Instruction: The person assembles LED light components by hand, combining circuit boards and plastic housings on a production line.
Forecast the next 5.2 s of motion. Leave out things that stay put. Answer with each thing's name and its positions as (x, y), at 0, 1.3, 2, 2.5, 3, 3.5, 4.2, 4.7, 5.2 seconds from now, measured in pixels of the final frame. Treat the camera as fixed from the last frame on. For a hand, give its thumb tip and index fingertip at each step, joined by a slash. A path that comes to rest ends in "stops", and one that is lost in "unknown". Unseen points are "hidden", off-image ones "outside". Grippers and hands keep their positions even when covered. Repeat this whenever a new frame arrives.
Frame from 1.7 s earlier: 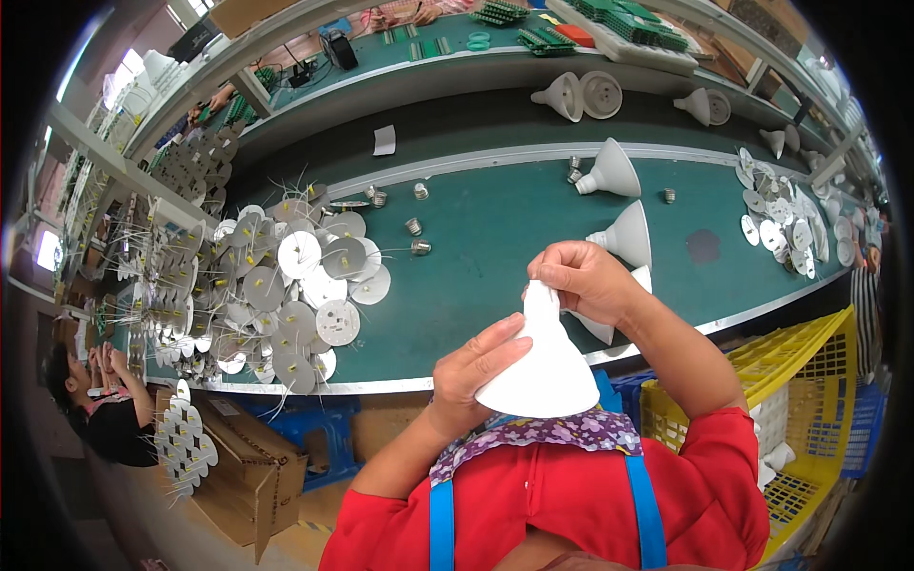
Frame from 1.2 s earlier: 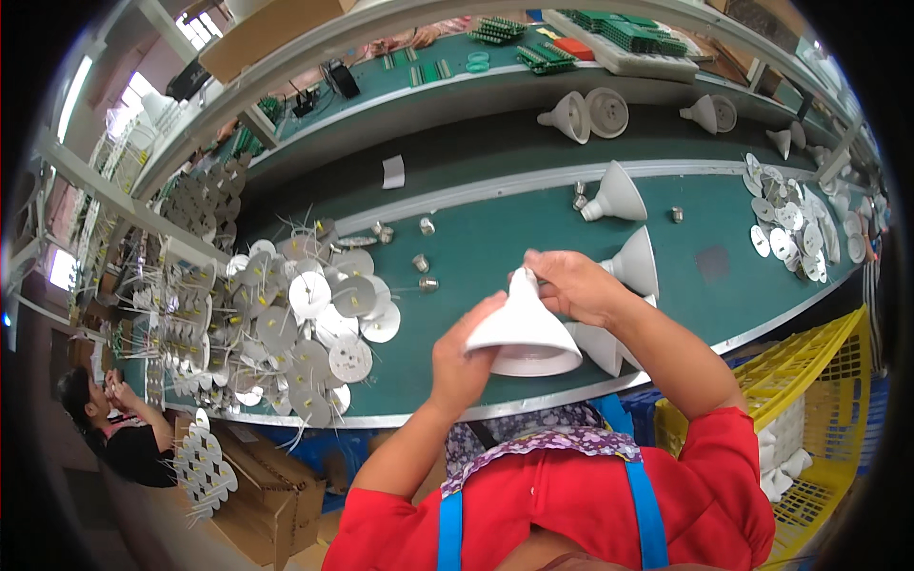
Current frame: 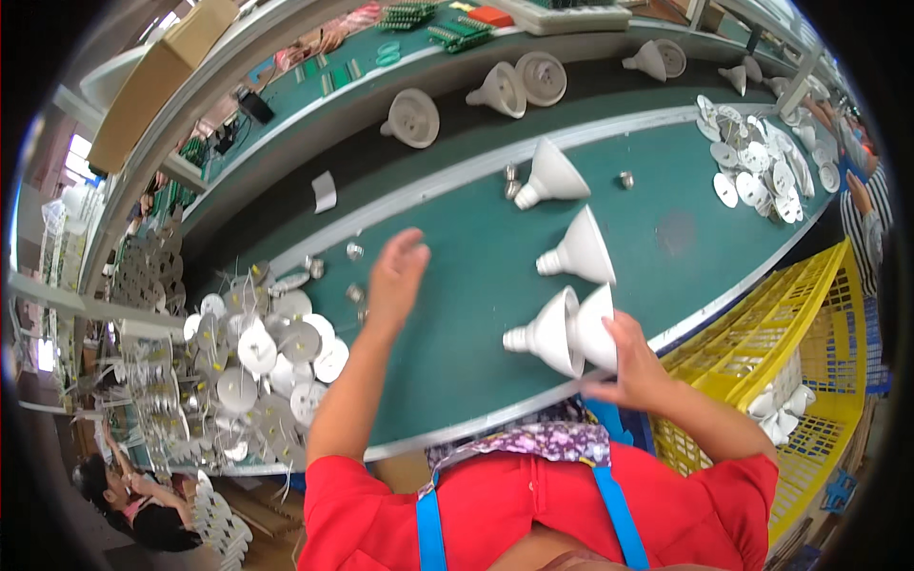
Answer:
white plastic lamp housing: (547, 334) (547, 334) (547, 334) (547, 334) (455, 321) (412, 344) (464, 357) (496, 359) (508, 355)
white plastic lamp housing: (593, 328) (534, 338) (509, 347) stops
round LED board with wires: (299, 341) (321, 328) (507, 401) (576, 338) (569, 325) (511, 355) (508, 378) (507, 398) (513, 395)
left hand: (426, 253)/(415, 231) (316, 329)/(305, 328) (494, 412)/(503, 407) (436, 364)/(443, 352) (432, 338)/(419, 299) (385, 378)/(378, 334) (425, 386)/(419, 335) (453, 390)/(453, 339) (459, 390)/(460, 337)
right hand: (588, 391)/(606, 318) (526, 383)/(526, 347) (528, 447)/(515, 403) (580, 379)/(573, 314) (566, 366)/(570, 298) (509, 396)/(507, 329) (549, 395)/(499, 373) (555, 406)/(495, 395) (560, 410)/(501, 389)

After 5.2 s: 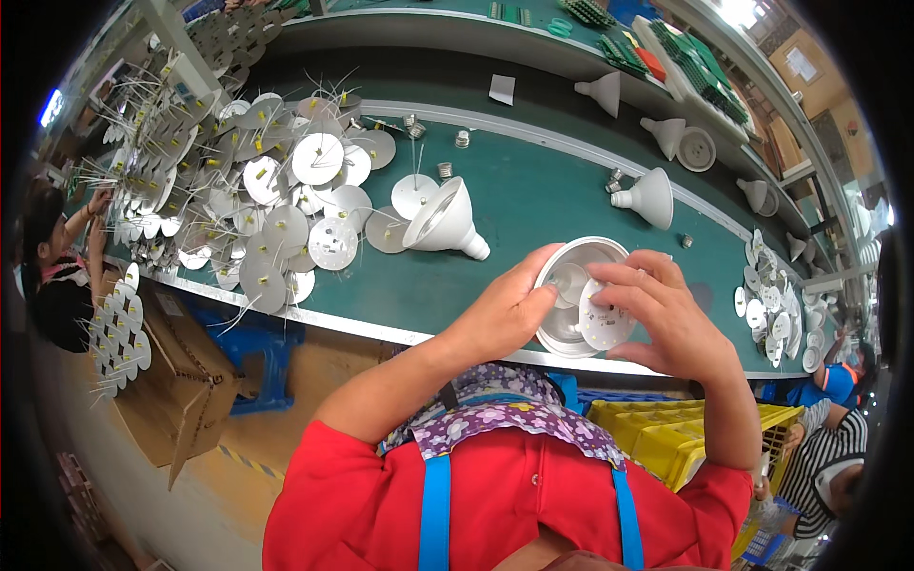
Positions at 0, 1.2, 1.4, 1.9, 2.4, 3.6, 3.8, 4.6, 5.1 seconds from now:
white plastic lamp housing: (578, 293) (566, 287) (568, 282) (565, 292) (560, 304) (585, 350) (582, 356) (608, 197) (522, 87)
round LED board with wires: (606, 314) (569, 296) (566, 285) (567, 286) (566, 292) hidden hidden hidden (524, 84)
left hand: (552, 288)/(567, 249) (541, 288)/(556, 264) (539, 299)/(541, 259) (541, 299)/(539, 248) (541, 290)/(551, 260) (549, 364)/(587, 348) (550, 365)/(584, 348) (530, 207)/(586, 181) (497, 80)/(506, 68)
right hand: (618, 353)/(604, 302) (588, 329)/(589, 272) (600, 302)/(634, 231) (580, 305)/(605, 276) (576, 312)/(597, 285) (606, 286)/(611, 280) (598, 315)/(597, 310) (634, 210)/(618, 201) (524, 304)/(527, 280)

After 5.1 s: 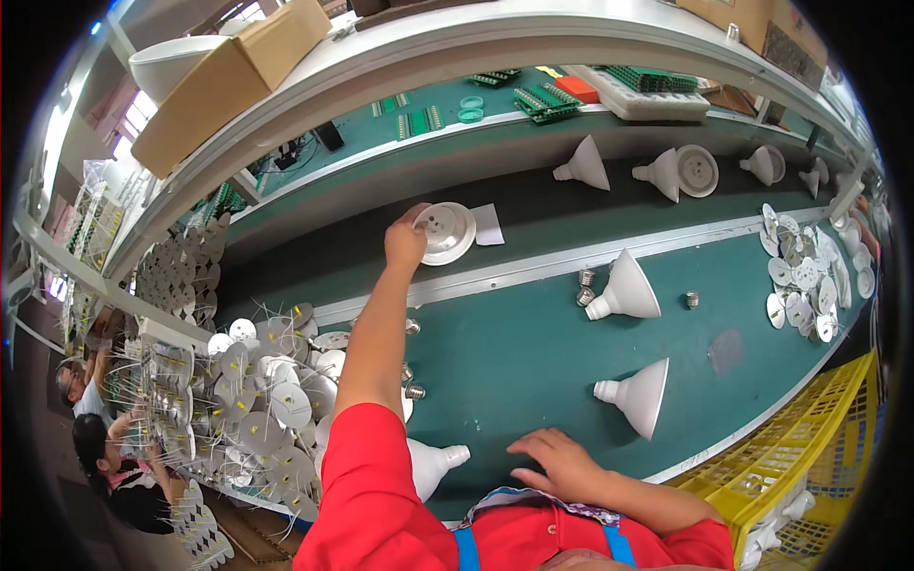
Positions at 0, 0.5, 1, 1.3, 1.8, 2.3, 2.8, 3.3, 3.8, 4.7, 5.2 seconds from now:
white plastic lamp housing: (444, 233) (457, 269) stops
white plastic lamp housing: (430, 465) (430, 465) (430, 465) (430, 465) (430, 465) (430, 465) (430, 455) (517, 439) (548, 462) (557, 468) (552, 470)
round LED board with wires: (443, 230) (452, 271) stops
round LED board with wires: (390, 398) (390, 398) (405, 382) (456, 408) (532, 530) (553, 512) (608, 458) (591, 493) (574, 496) (558, 493) (543, 488)
left hand: (426, 224)/(428, 206) (396, 289)/(393, 277) (396, 390)/(391, 386) (451, 415)/(461, 397) (527, 538)/(532, 541) (500, 525)/(508, 518) (395, 440)/(422, 425) (482, 469)/(486, 424) (514, 499)/(508, 440) (519, 503)/(515, 446) (516, 507)/(517, 450)
right hand: (517, 473)/(515, 449) (523, 477)/(520, 454) (544, 496)/(539, 480) (550, 477)/(561, 445) (554, 560)/(547, 526) (570, 541)/(550, 485) (612, 484)/(605, 429) (596, 519)/(601, 471) (585, 517)/(580, 477) (582, 511)/(561, 480) (580, 476)/(595, 438)

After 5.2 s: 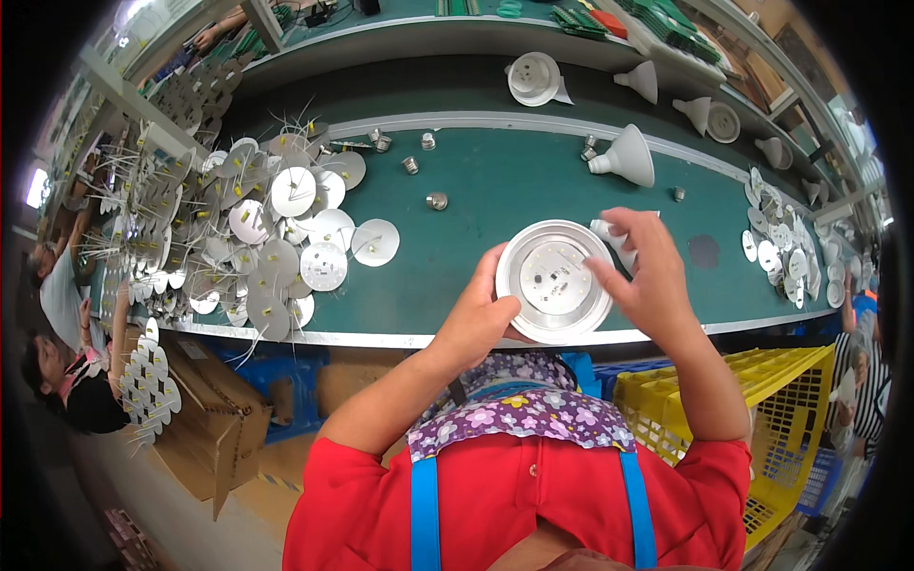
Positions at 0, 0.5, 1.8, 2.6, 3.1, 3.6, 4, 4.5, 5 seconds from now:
white plastic lamp housing: (554, 281) (544, 291) (561, 307) (571, 328) (560, 326) (555, 266) (508, 89) (517, 75) (559, 73)
round LED board with wires: (554, 277) (552, 283) hidden hidden hidden hidden hidden (519, 68) (546, 70)
left hand: (521, 303)/(524, 250) (540, 276)/(537, 257) (523, 323)/(558, 291) (537, 344)/(570, 314) (551, 343)/(574, 325) (525, 288)/(561, 259) (469, 110)/(501, 88) (497, 71)/(502, 57) (426, 188)/(428, 165)
right hand: (592, 266)/(609, 228) (568, 281)/(582, 259) (589, 237)/(570, 239) (567, 286)/(570, 278) (569, 251)/(571, 255) (569, 199)/(559, 208) (628, 222)/(623, 212) (656, 246)/(660, 227) (639, 288)/(641, 267)

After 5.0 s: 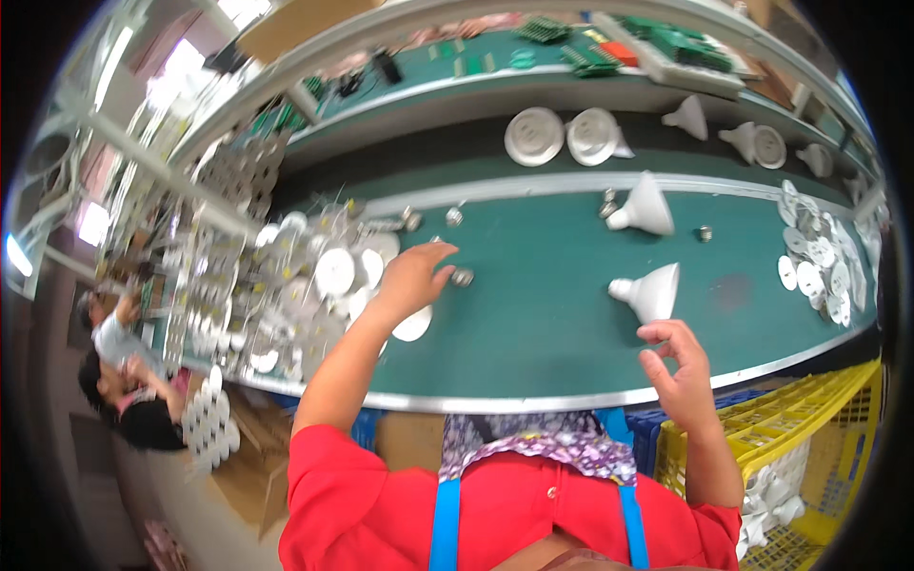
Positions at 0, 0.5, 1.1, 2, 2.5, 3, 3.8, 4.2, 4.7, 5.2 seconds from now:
white plastic lamp housing: (650, 294) (650, 294) (650, 294) (650, 294) (650, 294) (649, 296) (605, 353) (606, 363) (610, 370) (604, 364)
round LED board with wires: (413, 321) (433, 324) (506, 338) (574, 398) (659, 365) (744, 352) (631, 380) (619, 382) (612, 382) (604, 367)
left hand: (450, 267)/(451, 245) (419, 316)/(427, 292) (502, 318)/(504, 316) (552, 395)/(569, 392) (557, 358)/(566, 368) (665, 314)/(633, 263) (570, 339)/(591, 318) (576, 352)/(597, 322) (580, 348)/(605, 335) (585, 375)/(595, 342)
right hand: (644, 356)/(647, 334) (587, 405)/(589, 385) (555, 363)/(562, 321) (587, 420)/(582, 350) (650, 397)/(651, 335) (726, 375)/(757, 326) (630, 411)/(636, 346) (624, 410)/(625, 347) (618, 409)/(615, 355) (640, 368)/(660, 333)

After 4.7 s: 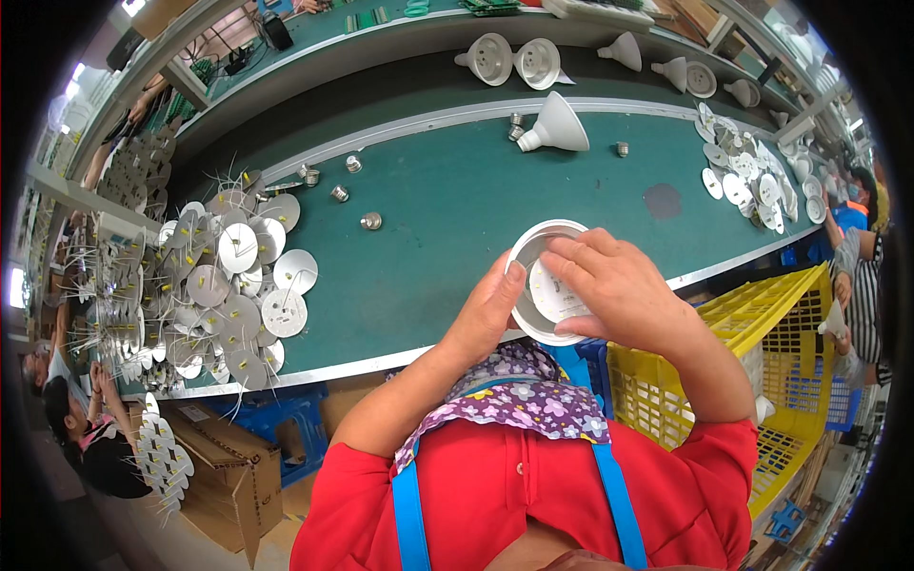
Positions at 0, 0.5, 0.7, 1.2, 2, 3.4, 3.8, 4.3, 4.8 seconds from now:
white plastic lamp housing: (553, 280) (544, 276) (550, 284) (534, 301) (530, 300) (529, 335) (529, 337) (545, 359) (546, 369)
round LED board with wires: (561, 287) (546, 277) (547, 278) (534, 292) (526, 291) (526, 325) (524, 340) hidden hidden
left hand: (515, 260)/(538, 249) (525, 292)/(527, 259) (535, 305)/(526, 255) (522, 304)/(517, 270) (517, 306)/(509, 266) (515, 324)/(517, 306) (498, 334)/(519, 301) (495, 385)/(554, 348) (501, 388)/(554, 356)
right hand: (571, 321)/(555, 262) (584, 274)/(597, 237) (575, 281)/(585, 256) (557, 296)/(574, 263) (550, 292)/(571, 260) (549, 325)/(567, 297) (554, 339)/(567, 317) (537, 283)/(528, 292) (543, 301)/(541, 300)

